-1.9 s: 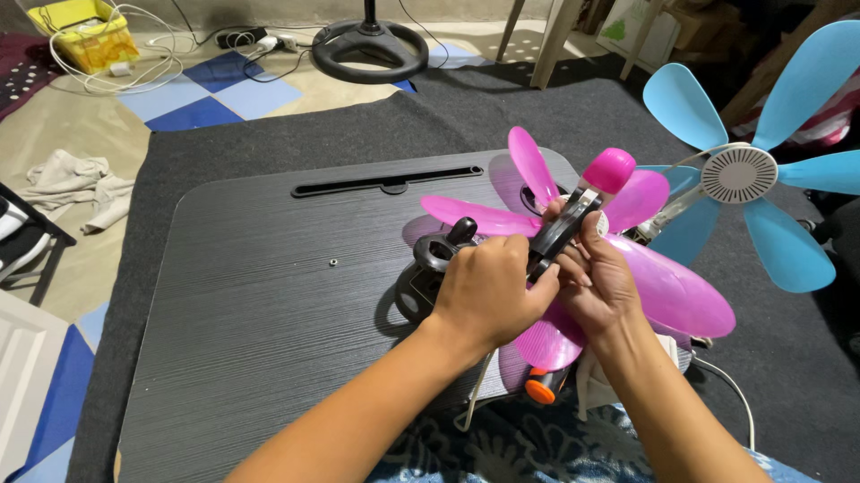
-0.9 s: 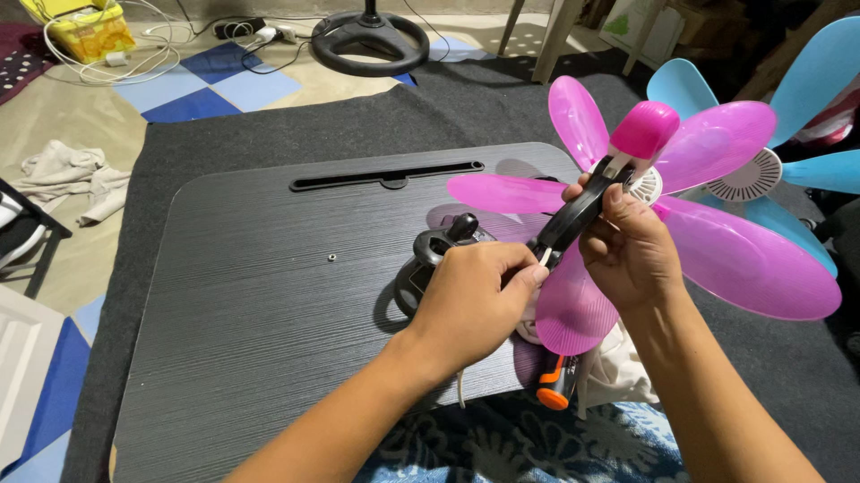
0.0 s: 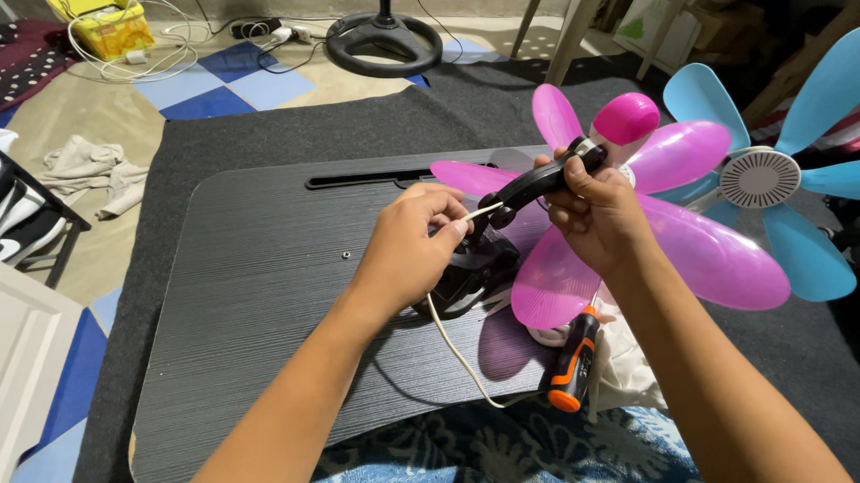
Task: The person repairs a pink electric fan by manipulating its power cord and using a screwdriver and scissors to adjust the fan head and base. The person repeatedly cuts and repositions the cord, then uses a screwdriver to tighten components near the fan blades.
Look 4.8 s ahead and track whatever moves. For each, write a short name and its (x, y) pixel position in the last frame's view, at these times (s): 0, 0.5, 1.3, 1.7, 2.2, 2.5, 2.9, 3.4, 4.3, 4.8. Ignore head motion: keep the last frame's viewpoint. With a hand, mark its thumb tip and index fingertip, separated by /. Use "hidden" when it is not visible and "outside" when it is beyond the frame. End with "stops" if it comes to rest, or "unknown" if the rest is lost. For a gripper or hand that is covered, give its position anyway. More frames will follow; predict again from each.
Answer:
pink fan with black arm and white cord: (607, 185) (591, 179) (579, 195) (578, 205) (570, 205) (567, 207) (577, 206) (581, 215) (577, 219) (571, 211)
left hand: (464, 223)/(463, 221) (461, 222)/(464, 228) (469, 221)/(458, 223) (477, 238)/(476, 207) (487, 236)/(472, 210) (484, 233)/(470, 208) (486, 236)/(473, 209) (484, 239)/(476, 211) (479, 238)/(471, 212) (475, 236)/(468, 209)
right hand: (572, 158)/(562, 154) (563, 149)/(551, 145) (550, 170)/(540, 164) (549, 178)/(539, 172) (545, 180)/(534, 182) (543, 246)/(531, 224) (522, 237)/(514, 231) (523, 243)/(517, 249) (502, 279)/(498, 268) (529, 208)/(530, 214)

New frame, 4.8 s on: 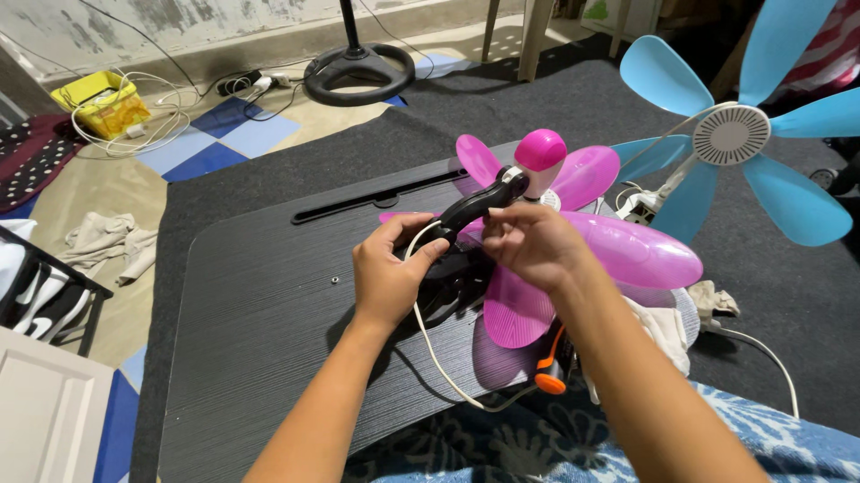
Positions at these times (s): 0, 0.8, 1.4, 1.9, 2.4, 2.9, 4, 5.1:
pink fan with black arm and white cord: (529, 201) (534, 162) (472, 93) (490, 126) (504, 184) (497, 192) (495, 105) (529, 189)
black fan clamp base: (453, 275) (452, 263) (410, 244) (420, 243) (450, 259) (455, 273) (384, 255) (450, 282)
left hand: (442, 242)/(431, 218) (422, 231)/(411, 208) (364, 213)/(358, 189) (382, 215)/(369, 194) (437, 230)/(420, 209) (450, 242)/(432, 215) (483, 269)/(484, 253) (459, 235)/(446, 212)
right hand: (493, 205)/(495, 210) (469, 183)/(470, 190) (415, 161)/(418, 167) (464, 169)/(447, 158) (493, 205)/(473, 200) (500, 225)/(487, 224) (563, 193)/(526, 180) (474, 259)/(474, 253)

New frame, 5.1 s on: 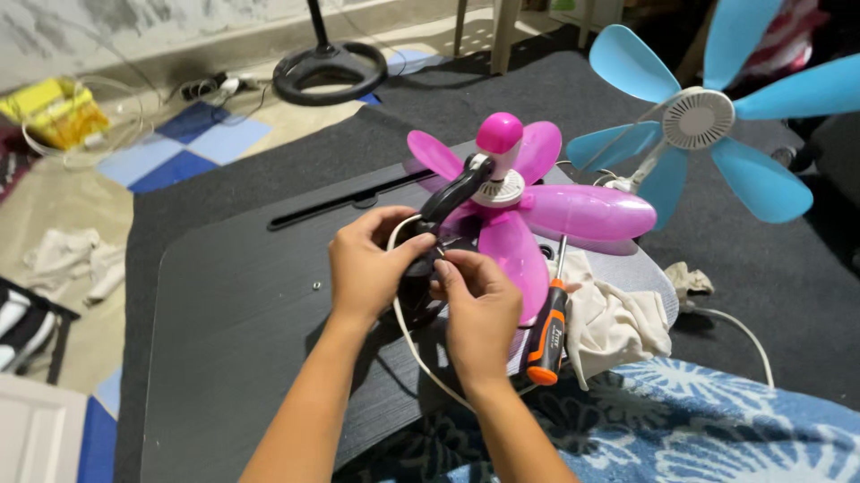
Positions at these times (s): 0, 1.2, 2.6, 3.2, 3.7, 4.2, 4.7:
black fan clamp base: (419, 286) (421, 282) (416, 286) (422, 277) (428, 277) (433, 276) (432, 266)
small metal screw: (441, 251) (438, 241) hidden (433, 239) (455, 346) (477, 336) (498, 327)
right hand: (443, 261)/(443, 254) (450, 241)/(447, 240) (445, 258)/(442, 253) (444, 237)/(441, 251) (465, 267)/(462, 255) (483, 336)/(469, 326) (512, 335)/(515, 325)

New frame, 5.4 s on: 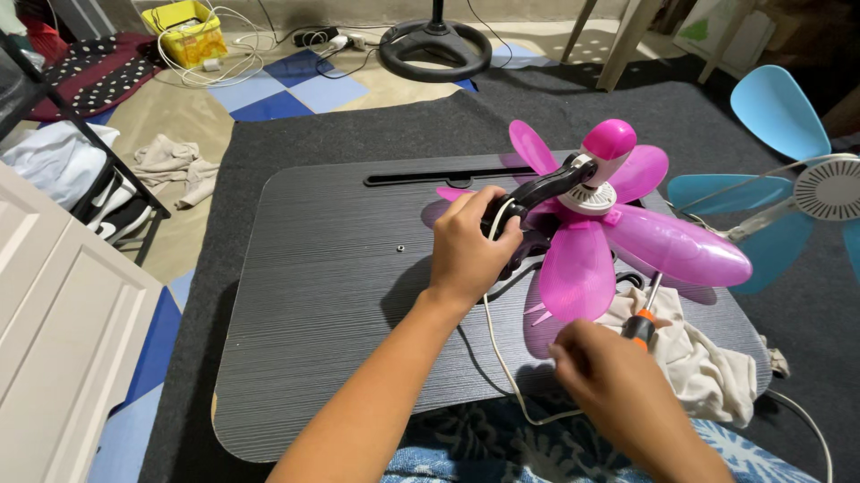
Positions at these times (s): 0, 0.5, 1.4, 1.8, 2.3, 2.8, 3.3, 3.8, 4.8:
pink fan with black arm and white cord: (586, 196) (598, 197) (603, 132) (596, 158) (596, 136) (589, 152) (583, 173) stops
black fan clamp base: (521, 251) (523, 261) (513, 224) (501, 232) (508, 221) (507, 235) (515, 235) (497, 247) (508, 243)
small metal screw: hidden hidden hidden hidden hidden hidden hidden (518, 213) (541, 241)
left hand: (514, 219)/(506, 194) (517, 223)/(507, 194) (490, 175)/(482, 152) (494, 191)/(486, 169) (492, 174)/(486, 154) (503, 201)/(493, 175) (504, 207)/(496, 184) stops
right hand: (554, 354)/(568, 356) (578, 188)/(578, 194) (568, 120)/(572, 127) (551, 150)/(549, 158) (551, 124)/(554, 136) (552, 149)/(555, 159) (550, 180)/(548, 195) (529, 216)/(518, 206) (570, 216)/(555, 205)

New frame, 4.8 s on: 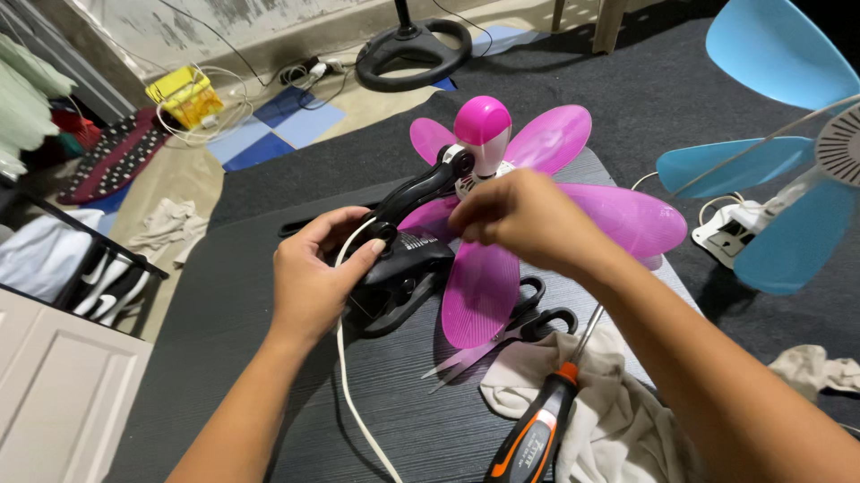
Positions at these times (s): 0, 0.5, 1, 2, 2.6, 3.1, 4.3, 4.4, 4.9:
pink fan with black arm and white cord: (484, 181) (487, 169) (492, 171) (516, 176) (515, 176) (517, 178) (510, 171) (507, 170) (496, 171)
black fan clamp base: (398, 282) (415, 267) (405, 266) (410, 274) (405, 278) (410, 280) (399, 274) stops
small metal screw: (433, 276) (447, 293) (437, 270) (417, 224) stops
left hand: (379, 247)/(367, 214) (403, 222)/(388, 194) (402, 222)/(390, 192) (404, 228)/(396, 199) (406, 231)/(396, 196) (411, 233)/(395, 206) (399, 227)/(394, 201) (391, 222)/(394, 202) (396, 228)/(395, 200)
right hand: (470, 237)/(451, 226) (477, 281)/(462, 282) (438, 316)/(443, 309) (419, 225)/(417, 221) (424, 229)/(432, 229) (425, 226)/(429, 233) (422, 229)/(434, 235) (423, 230)/(432, 234) (429, 229)/(428, 225)

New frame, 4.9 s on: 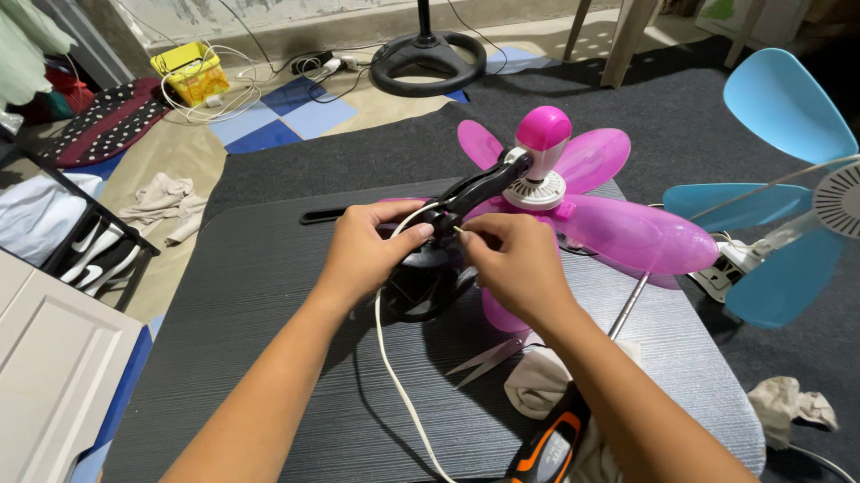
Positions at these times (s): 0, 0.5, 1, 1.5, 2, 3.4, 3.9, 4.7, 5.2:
pink fan with black arm and white cord: (532, 189) (526, 189) (520, 191) (517, 191) (516, 191) (504, 189) stops
right hand: (464, 236)/(460, 232) (466, 241)/(462, 231) (456, 238)/(459, 234) (455, 245)/(460, 240) (450, 238)/(450, 236) (453, 231)/(453, 250) (450, 231)/(450, 251) (443, 235)/(463, 222) (447, 241)/(434, 192)

